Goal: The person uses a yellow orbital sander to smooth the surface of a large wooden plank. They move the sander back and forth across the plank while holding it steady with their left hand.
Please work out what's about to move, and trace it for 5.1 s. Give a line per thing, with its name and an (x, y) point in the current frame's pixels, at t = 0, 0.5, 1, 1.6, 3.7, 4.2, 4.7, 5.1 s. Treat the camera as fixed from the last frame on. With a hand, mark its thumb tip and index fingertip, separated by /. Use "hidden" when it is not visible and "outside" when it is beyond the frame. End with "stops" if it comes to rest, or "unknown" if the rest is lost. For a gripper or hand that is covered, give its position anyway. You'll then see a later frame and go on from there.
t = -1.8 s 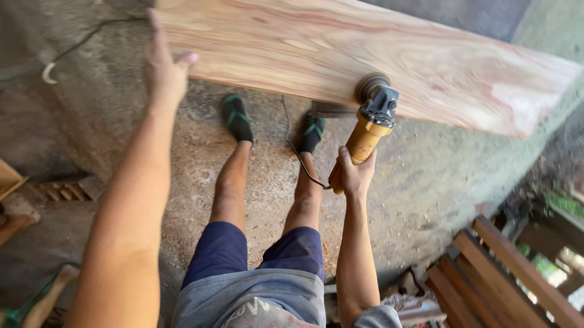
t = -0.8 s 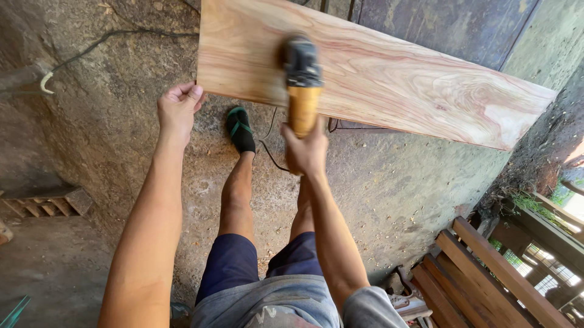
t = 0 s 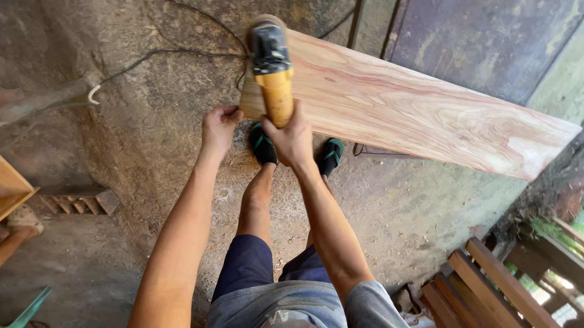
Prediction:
yellow power sander: (274, 80) (368, 101) (455, 138) (507, 196) (448, 137) (449, 131) (450, 132) (465, 141)
large wooden plank: (392, 108) (383, 110) (372, 109) (426, 105) hidden hidden (426, 88) (424, 85)
left hand: (240, 114)/(237, 111) (224, 112)/(222, 108) (220, 117)/(204, 107) (389, 141)/(414, 94) unknown
right hand: (264, 119)/(285, 104) (343, 130)/(360, 127) (432, 155)/(443, 154) (494, 202)/(488, 199) (434, 163)/(449, 152) (436, 155)/(452, 146) (437, 158)/(448, 151) (449, 162)/(458, 159)

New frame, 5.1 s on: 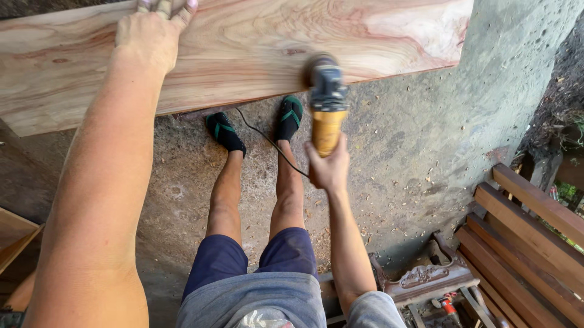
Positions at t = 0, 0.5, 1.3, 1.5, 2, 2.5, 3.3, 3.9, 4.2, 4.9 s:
yellow power sander: (327, 109) (316, 104) (369, 84) (331, 79) (381, 85) (332, 77) (335, 71) (408, 73) (343, 69) (419, 51)
large wooden plank: (246, 51) (242, 47) (242, 46) (240, 44) (242, 44) (244, 38) (253, 39) (244, 42) (246, 44) (254, 54)
left hand: (158, 31)/outside (151, 27)/(190, 1) (139, 25)/(186, 2) (130, 29)/(178, 4) (130, 33)/(175, 5) (168, 48)/outside (234, 73)/(175, 3) (231, 80)/(173, 12) (234, 84)/(176, 17) (235, 84)/(185, 22)
right hand: (308, 143)/(327, 134) (296, 140)/(318, 131) (341, 110)/(359, 106) (312, 118)/(332, 108) (356, 113)/(372, 111) (322, 117)/(345, 100) (332, 114)/(353, 92) (384, 99)/(399, 95) (333, 109)/(355, 92) (391, 80)/(408, 75)

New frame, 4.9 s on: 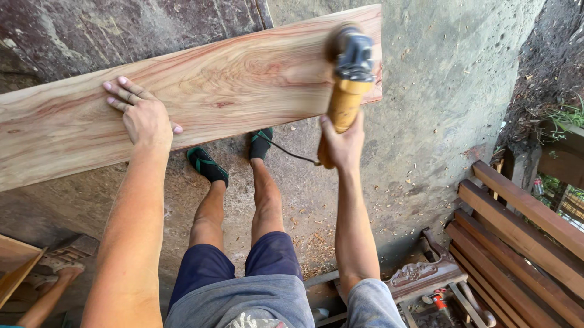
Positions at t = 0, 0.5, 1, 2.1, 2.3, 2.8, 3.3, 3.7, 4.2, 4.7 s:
yellow power sander: (349, 87) (304, 94) (350, 106) (146, 167) (125, 173) (73, 188) (93, 187) (235, 139) (371, 163) (394, 198)
large wooden plank: (205, 91) (206, 97) (192, 107) (222, 107) (222, 107) (222, 107) (222, 107) (222, 107) (222, 107) (218, 91)
left hand: (183, 127)/(119, 78) (177, 131)/(113, 84) (176, 144)/(131, 100) (149, 201)/(142, 170) (130, 205)/(125, 177) (72, 220)/(80, 188) (108, 218)/(112, 191) (239, 174)/(229, 144) (248, 134)/(256, 110) (243, 147)/(253, 102)
right hand: (324, 118)/(343, 110) (292, 133)/(311, 119) (322, 136)/(341, 124) (155, 201)/(173, 184) (135, 210)/(151, 189) (91, 221)/(105, 196) (115, 225)/(130, 195) (230, 179)/(247, 159) (343, 184)/(358, 170) (372, 210)/(378, 202)

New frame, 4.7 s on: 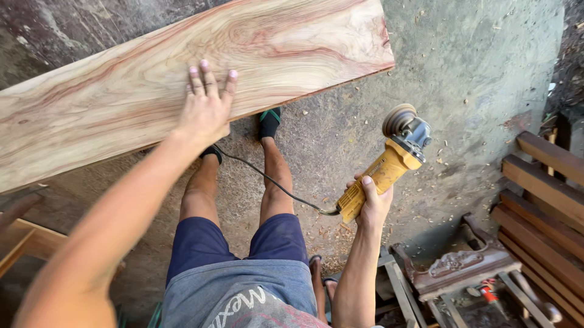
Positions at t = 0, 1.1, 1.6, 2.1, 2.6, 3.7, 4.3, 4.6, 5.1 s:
yellow power sander: (391, 164) (330, 167) (305, 130) (307, 81) (277, 58) (371, 45) (390, 45) (345, 42) (369, 44)
large wooden plank: (201, 75) (182, 59) (187, 71) (198, 79) (196, 74) (197, 77) (195, 74) (197, 71) (188, 70)
left hand: (225, 123)/(230, 73) (181, 43)/(156, 23) (243, 92)/(196, 23) (250, 99)/(187, 25) (245, 95)/(176, 26) (246, 95)/(176, 27) (242, 92)/(172, 24) (241, 89)/(170, 21) (234, 92)/(163, 25)
right hand: (368, 179)/(375, 171) (303, 188)/(317, 177) (279, 162)/(296, 146) (286, 115)/(303, 100) (270, 104)/(293, 84) (344, 72)/(361, 66) (363, 70)/(378, 64) (331, 78)/(350, 65) (343, 74)/(359, 67)

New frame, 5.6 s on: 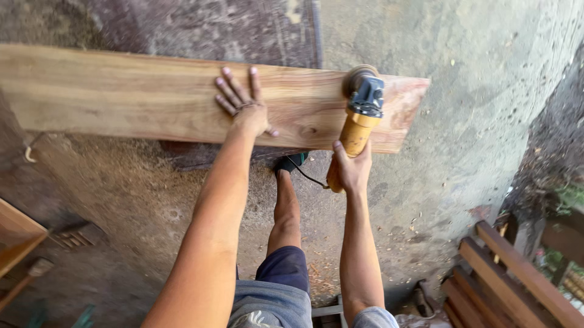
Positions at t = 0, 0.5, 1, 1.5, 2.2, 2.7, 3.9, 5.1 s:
yellow power sander: (360, 123) (259, 122) (211, 119) (204, 121) (251, 123) (307, 127) (225, 107) (202, 112)
large wooden plank: (219, 102) (180, 113) stops
left hand: (281, 137)/(245, 67) (251, 156)/(254, 137) (208, 152)/(217, 127) (209, 149)/(213, 132) (254, 153)/(251, 134) (302, 152)/(295, 124) (219, 135)/(217, 110) (199, 141)/(209, 127)
right hand: (336, 142)/(352, 136) (240, 155)/(262, 141) (202, 158)/(225, 141) (201, 161)/(222, 139) (240, 160)/(264, 140) (286, 156)/(307, 146) (208, 140)/(230, 131) (190, 147)/(213, 137)

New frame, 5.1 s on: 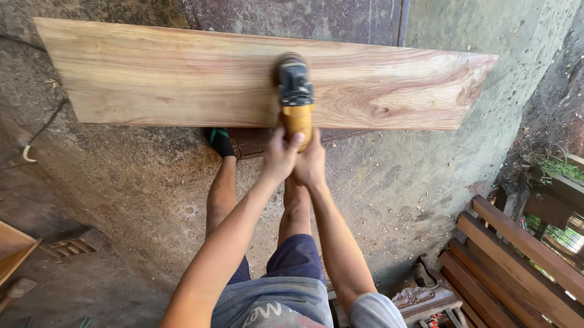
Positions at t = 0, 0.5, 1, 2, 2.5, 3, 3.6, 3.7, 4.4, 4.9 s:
yellow power sander: (296, 105) (280, 113) (371, 122) (341, 136) (339, 143) (328, 129) (242, 100) (227, 95) (287, 110) (310, 84)
large wooden plank: (269, 82) (269, 82) (269, 82) (269, 82) (269, 82) (303, 76) (355, 95) (354, 97) (349, 93) (349, 77)
left hand: (301, 135)/(296, 121) (289, 143)/(280, 127) (368, 145)/(353, 121) (345, 161)/(325, 135) (319, 162)/(312, 139) (150, 102)/(135, 87) (211, 125)/(209, 112) (213, 126)/(208, 110) (209, 129)/(204, 116) (201, 36)/(192, 12)
right hand: (285, 141)/(302, 130) (277, 150)/(294, 130) (345, 150)/(362, 141) (323, 165)/(341, 151) (317, 168)/(332, 155) (308, 161)/(322, 147) (232, 139)/(252, 121) (218, 136)/(238, 117) (266, 139)/(282, 128) (285, 106)/(304, 91)

